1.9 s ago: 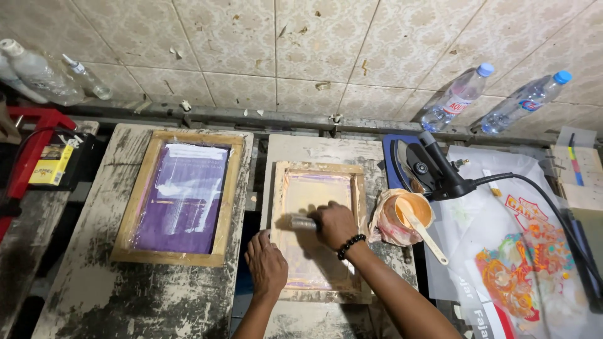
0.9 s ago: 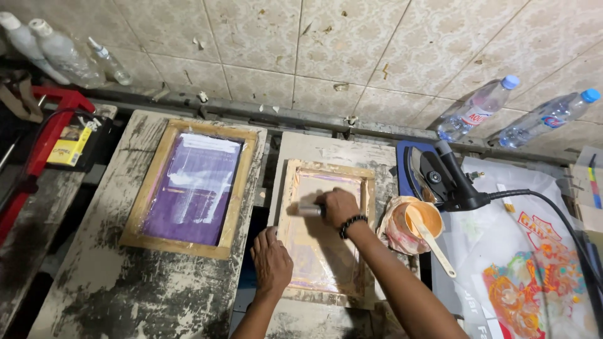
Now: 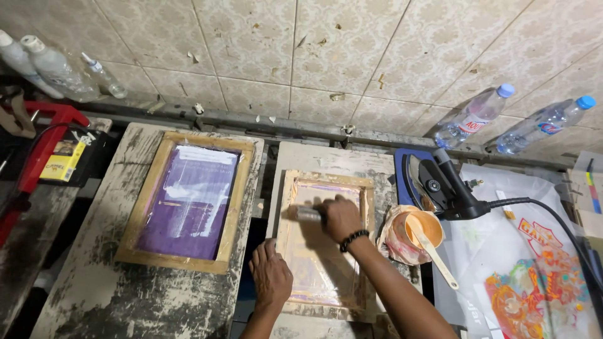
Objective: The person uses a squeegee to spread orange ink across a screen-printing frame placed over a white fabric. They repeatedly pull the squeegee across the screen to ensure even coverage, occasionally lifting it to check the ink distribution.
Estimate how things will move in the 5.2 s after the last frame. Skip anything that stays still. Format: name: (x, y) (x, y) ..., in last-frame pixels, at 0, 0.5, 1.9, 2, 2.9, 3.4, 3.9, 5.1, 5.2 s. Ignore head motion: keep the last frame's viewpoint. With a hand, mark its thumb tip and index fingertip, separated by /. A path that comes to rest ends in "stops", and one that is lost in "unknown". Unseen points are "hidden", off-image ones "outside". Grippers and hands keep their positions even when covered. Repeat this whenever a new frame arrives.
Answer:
small wooden squeegee: (322, 216) (321, 265) (322, 219) (321, 223) (323, 222) (324, 257) (327, 263) (328, 215) (326, 222)
right hand: (326, 212)/(317, 209) (320, 258)/(315, 258) (322, 218)/(316, 212) (319, 228)/(314, 215) (323, 217)/(319, 217) (323, 264)/(326, 260) (321, 267)/(325, 260) (326, 219)/(318, 209) (326, 227)/(318, 214)

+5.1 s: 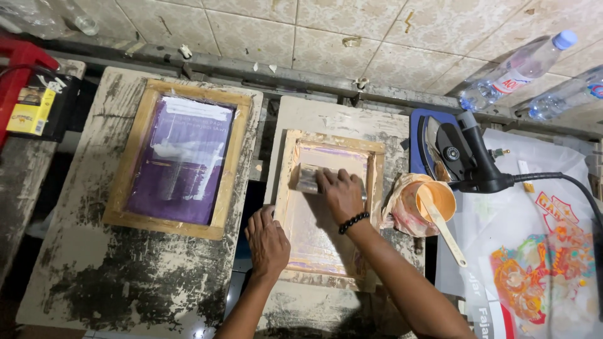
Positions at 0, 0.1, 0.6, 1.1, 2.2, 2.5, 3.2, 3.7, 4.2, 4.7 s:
small wooden squeegee: (330, 184) (327, 191) (331, 183) (324, 219) (327, 199) (325, 204) (329, 165) (326, 224) (325, 223) (327, 170)
right hand: (327, 187)/(319, 177) (326, 196)/(318, 182) (332, 187)/(325, 180) (326, 214)/(318, 212) (327, 200)/(324, 197) (331, 206)/(328, 206) (329, 160)/(324, 158) (329, 227)/(328, 222) (321, 223)/(319, 223) (328, 171)/(330, 166)

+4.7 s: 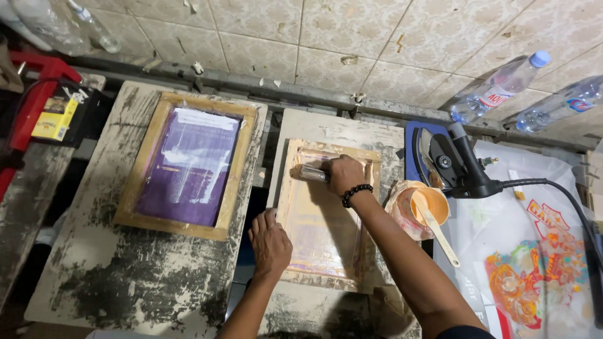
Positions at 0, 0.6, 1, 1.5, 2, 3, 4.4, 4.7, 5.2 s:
small wooden squeegee: (328, 176) (319, 236) (326, 231) (335, 198) (329, 184) (323, 222) (404, 246) (417, 251) (439, 263)
wooden screen frame with orange ink: (329, 215) (329, 215) (329, 215) (329, 215) (329, 215) (329, 215) (325, 216) (328, 215) (339, 204)
left hand: (273, 225)/(276, 210) (277, 226)/(276, 212) (276, 225)/(277, 211) (273, 224)/(277, 211) (275, 223)/(277, 210) (275, 228)/(277, 212) (286, 282)/(280, 265) (290, 274)/(287, 257) (300, 241)/(294, 229)
right hand: (329, 177)/(330, 173) (324, 241)/(318, 238) (327, 239)/(329, 231) (331, 199)/(332, 190) (335, 191)/(333, 187) (319, 217)/(319, 217) (409, 244)/(407, 236) (423, 245)/(419, 236) (446, 258)/(438, 247)

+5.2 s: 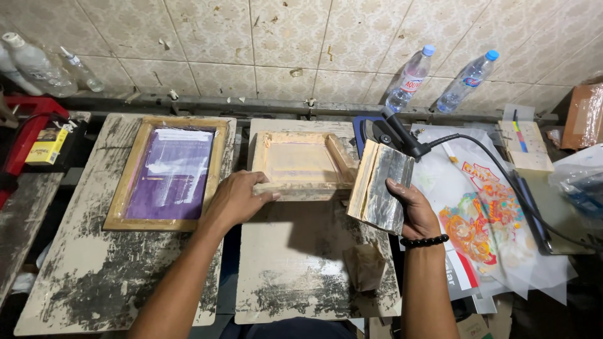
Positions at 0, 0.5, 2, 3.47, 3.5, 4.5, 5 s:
small wooden squeegee: (382, 186) (364, 198) (304, 167) (298, 161) (300, 163) (297, 203) (300, 170)
wooden screen frame with orange ink: (301, 167) (298, 189) stops
left hand: (274, 198)/(268, 193) (273, 247)/(263, 232) (257, 194)/(253, 187) stops
right hand: (383, 179)/(379, 176) (369, 194)/(367, 191) (304, 173)/(304, 169) (301, 167)/(299, 162) (300, 169)/(300, 163) (294, 208)/(297, 202) (302, 177)/(302, 169)

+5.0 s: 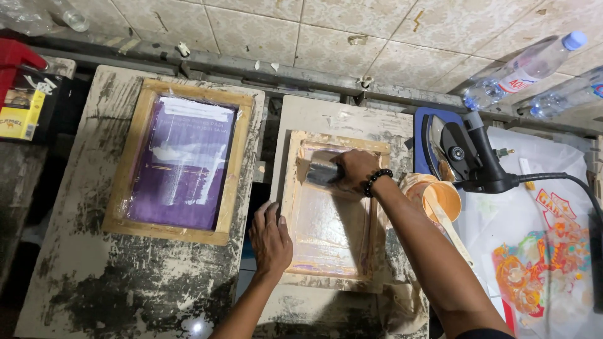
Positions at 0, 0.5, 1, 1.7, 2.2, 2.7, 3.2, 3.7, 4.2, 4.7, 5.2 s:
small wooden squeegee: (334, 177) (333, 186) (338, 193) (336, 187) (340, 176) (328, 216) (328, 204) (331, 166) (332, 218) (333, 220) (333, 158)
right hand: (337, 187)/(337, 175) (332, 189)/(326, 179) (339, 193)/(333, 189) (336, 187)/(329, 182) (343, 178)/(339, 177) (332, 217)/(329, 218) (324, 208)/(322, 205) (332, 160)/(331, 161) (336, 220)/(338, 220) (334, 219)/(332, 221) (336, 154)/(326, 149)

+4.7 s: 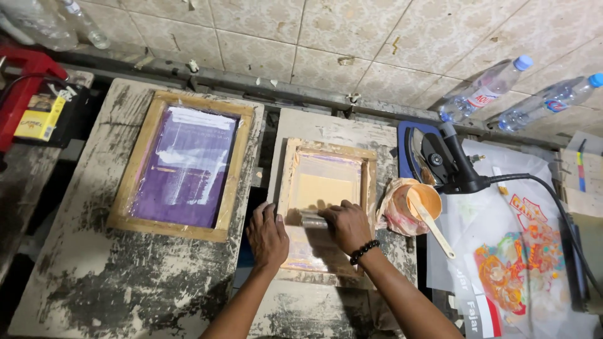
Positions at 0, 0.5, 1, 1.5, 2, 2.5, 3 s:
small wooden squeegee: (327, 219) (325, 163) (323, 218) (324, 187) (336, 174) (336, 174) (335, 213)
right hand: (328, 218)/(326, 220) (329, 160)/(319, 155) (327, 218)/(325, 217) (324, 190)/(322, 188) (337, 178)/(334, 173) (343, 177)/(336, 174) (339, 218)/(334, 210)

